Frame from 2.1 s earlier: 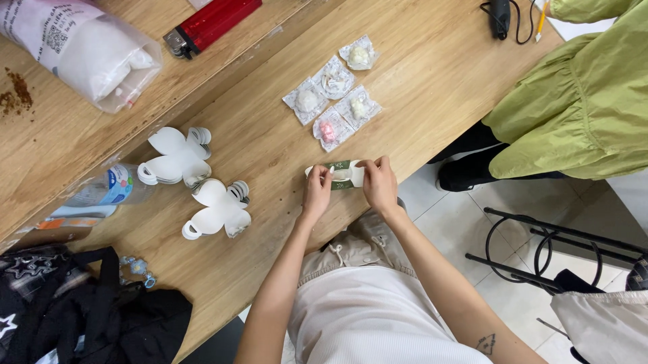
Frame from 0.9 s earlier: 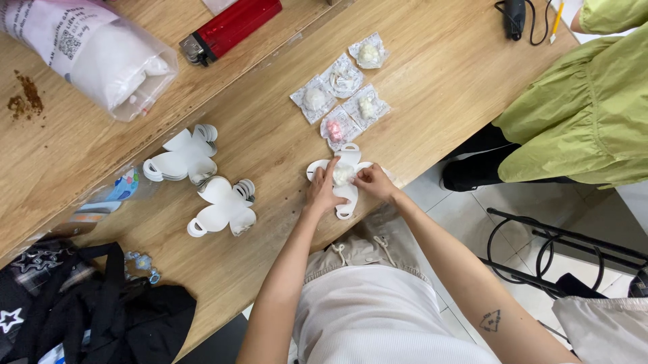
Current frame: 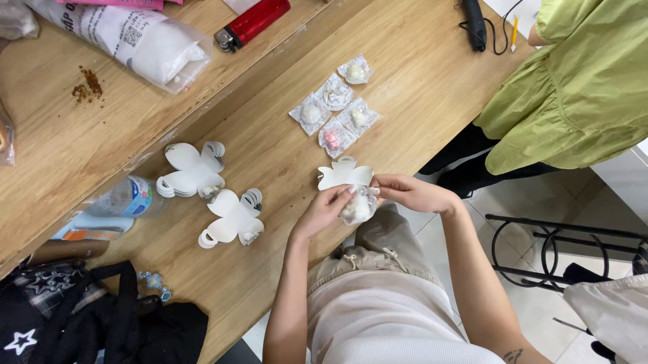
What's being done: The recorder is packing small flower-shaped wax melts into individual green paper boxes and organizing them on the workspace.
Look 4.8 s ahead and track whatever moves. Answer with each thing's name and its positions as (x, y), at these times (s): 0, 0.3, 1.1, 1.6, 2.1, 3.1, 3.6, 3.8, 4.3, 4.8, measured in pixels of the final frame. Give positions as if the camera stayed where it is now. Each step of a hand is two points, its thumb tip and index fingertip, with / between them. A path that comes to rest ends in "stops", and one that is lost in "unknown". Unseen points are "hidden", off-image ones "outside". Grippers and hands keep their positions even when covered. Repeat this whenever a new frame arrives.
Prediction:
green and white folding paper box: (343, 176) (343, 176) (343, 176) (343, 176) (343, 176) (343, 176) (343, 176) (343, 176) (395, 120) outside
white wax melt in clear wrapper: (358, 206) (357, 172) (356, 177) (369, 178) (390, 158) (404, 103) (402, 102) (393, 105) stops
left hand: (350, 192)/(358, 192) (342, 168)/(345, 165) (331, 165)/(337, 165) (350, 168)/(352, 166) (376, 157)/(374, 163) (405, 178)/(399, 179) (356, 192)/(340, 199) (352, 194)/(327, 200) (325, 190)/(320, 192) (226, 203)/(228, 208)
right hand: (375, 194)/(368, 198) (362, 173)/(362, 170) (376, 190)/(373, 164) (384, 169)/(384, 170) (397, 141)/(395, 148) (403, 84)/(404, 91) (400, 85)/(406, 85) (406, 82)/(412, 80) (396, 138)/(395, 131) (291, 196)/(291, 183)

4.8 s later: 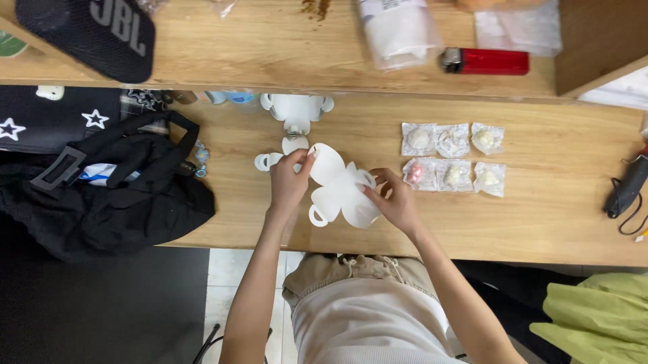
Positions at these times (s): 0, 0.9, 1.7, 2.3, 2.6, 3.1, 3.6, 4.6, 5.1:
green and white folding paper box: (341, 187) (310, 174) (309, 169) (302, 166) hidden hidden hidden hidden (278, 169)
green and white folding paper box: hidden hidden hidden hidden hidden hidden hidden outside (414, 228)
left hand: (315, 155)/(312, 159) (282, 177)/(275, 159) (309, 195)/(313, 184) (304, 182)/(307, 168) (306, 132)/(308, 120) (402, 8)/outside unknown
right hand: (365, 189)/(371, 178) (324, 180)/(334, 173) (323, 180)/(323, 168) (327, 180)/(325, 147) (354, 157)/(345, 133) unknown

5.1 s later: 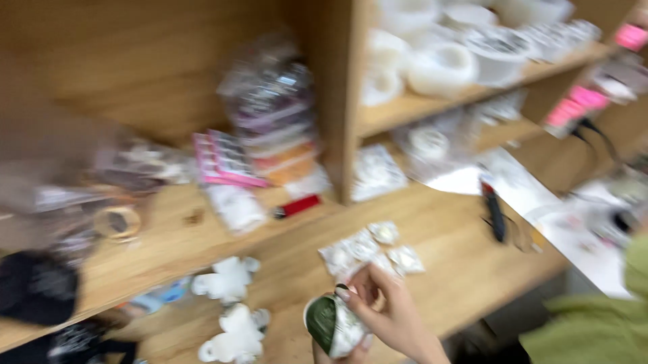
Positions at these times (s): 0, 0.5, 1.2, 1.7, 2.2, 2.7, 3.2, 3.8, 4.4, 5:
green and white folding paper box: (335, 323) (427, 341) (389, 328) (364, 327) (365, 327) (361, 322) (352, 317) (352, 316) (336, 319) (345, 312)
right hand: (347, 298)/(352, 292) (453, 332)/(456, 331) (392, 343)/(393, 336) (370, 339)/(372, 332) (367, 337)/(372, 326) (371, 338)/(359, 328) (364, 331)/(369, 321) (372, 312)/(367, 302) (354, 322)/(357, 323) (366, 327)/(364, 320)

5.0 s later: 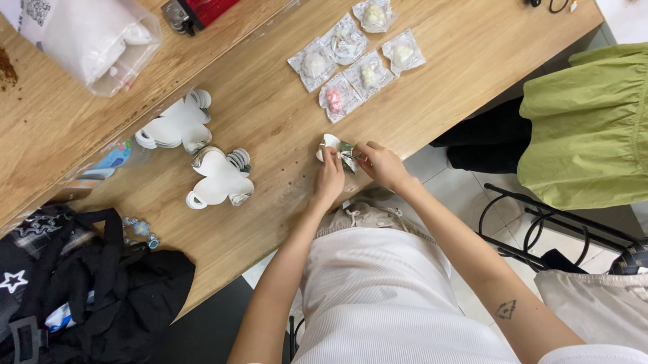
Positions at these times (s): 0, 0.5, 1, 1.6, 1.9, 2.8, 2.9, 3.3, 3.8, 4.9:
green and white folding paper box: (338, 154) (344, 154) (343, 156) (347, 165) (349, 166) (348, 163) (346, 163) (356, 156) stops
tan bear-shaped wax melt in clear wrapper: hidden hidden hidden (350, 164) (350, 164) (348, 164) (346, 161) (363, 154) (368, 135) (433, 167)
left hand: (338, 156)/(334, 153) (346, 152)/(343, 147) (347, 152)/(344, 152) (339, 166)/(338, 158) (341, 190)/(341, 142) (345, 191)/(336, 140) (347, 189)/(333, 140) (354, 174)/(329, 144) (369, 152)/(369, 133) (395, 177)/(404, 150)
right hand: (358, 162)/(357, 155) (359, 159)/(365, 151) (357, 165)/(361, 151) (363, 172)/(370, 162) (384, 167)/(380, 152) (340, 174)/(353, 168) (340, 174)/(355, 167) (369, 167)/(370, 154) (397, 146)/(399, 123) (450, 170)/(433, 152)

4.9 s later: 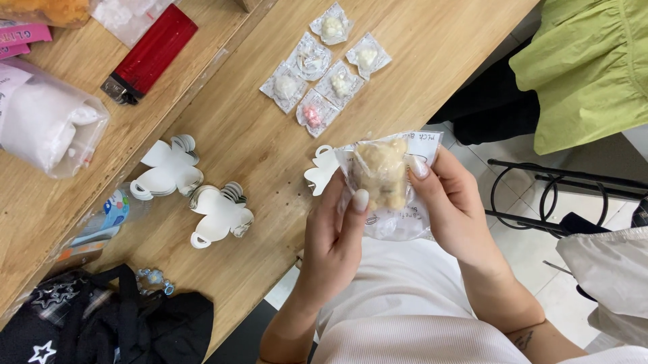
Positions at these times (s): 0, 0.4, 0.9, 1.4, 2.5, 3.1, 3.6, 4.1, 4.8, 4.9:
green and white folding paper box: (324, 169) (324, 169) (324, 169) (324, 169) (324, 169) (324, 169) (352, 178) (328, 198) (203, 233) (198, 234)
tan bear-shaped wax melt in clear wrapper: (388, 182) (395, 187) (404, 187) (389, 192) (405, 48) (363, 15) (366, 6) stops
left hand: (360, 194)/(366, 163) (346, 199)/(347, 160) (343, 203)/(343, 187) (345, 211)/(350, 221) (367, 167)/(358, 160) (357, 176)/(344, 176) (342, 189)/(316, 196) (300, 209)/(298, 208) (185, 248)/(177, 243) (174, 246)/(169, 240)
right hand: (418, 169)/(399, 154) (439, 175)/(419, 151) (449, 179)/(435, 160) (433, 182)/(417, 163) (408, 47)/(405, 47) (362, 16)/(369, 7) (384, 129)/(372, 117) (356, 187)/(352, 176) (225, 214)/(219, 205) (222, 220)/(218, 208)

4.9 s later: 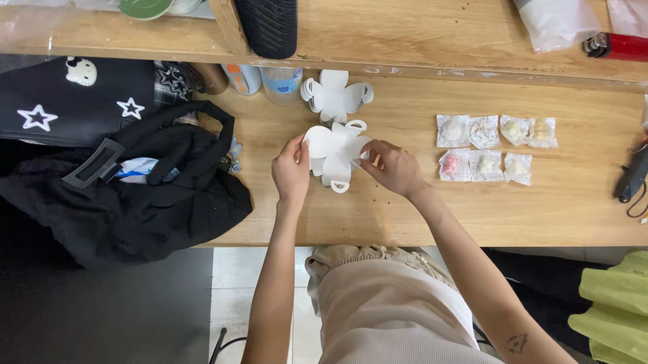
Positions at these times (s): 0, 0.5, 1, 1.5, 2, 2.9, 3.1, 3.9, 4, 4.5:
green and white folding paper box: (336, 153) (338, 165) (330, 167) (328, 167) (335, 166) (423, 186) stops
left hand: (308, 142)/(305, 135) (341, 137)/(340, 125) (338, 171)/(337, 159) (333, 188)/(325, 152) (336, 147)/(335, 136) (371, 138)/(373, 124) (354, 142)/(354, 126) (401, 222)/(370, 169) (443, 245)/(405, 167) (451, 254)/(431, 189)
right hand: (362, 162)/(367, 152) (361, 163)/(363, 157) (347, 162)/(353, 155) (365, 165)/(371, 146) (393, 162)/(390, 150) unknown

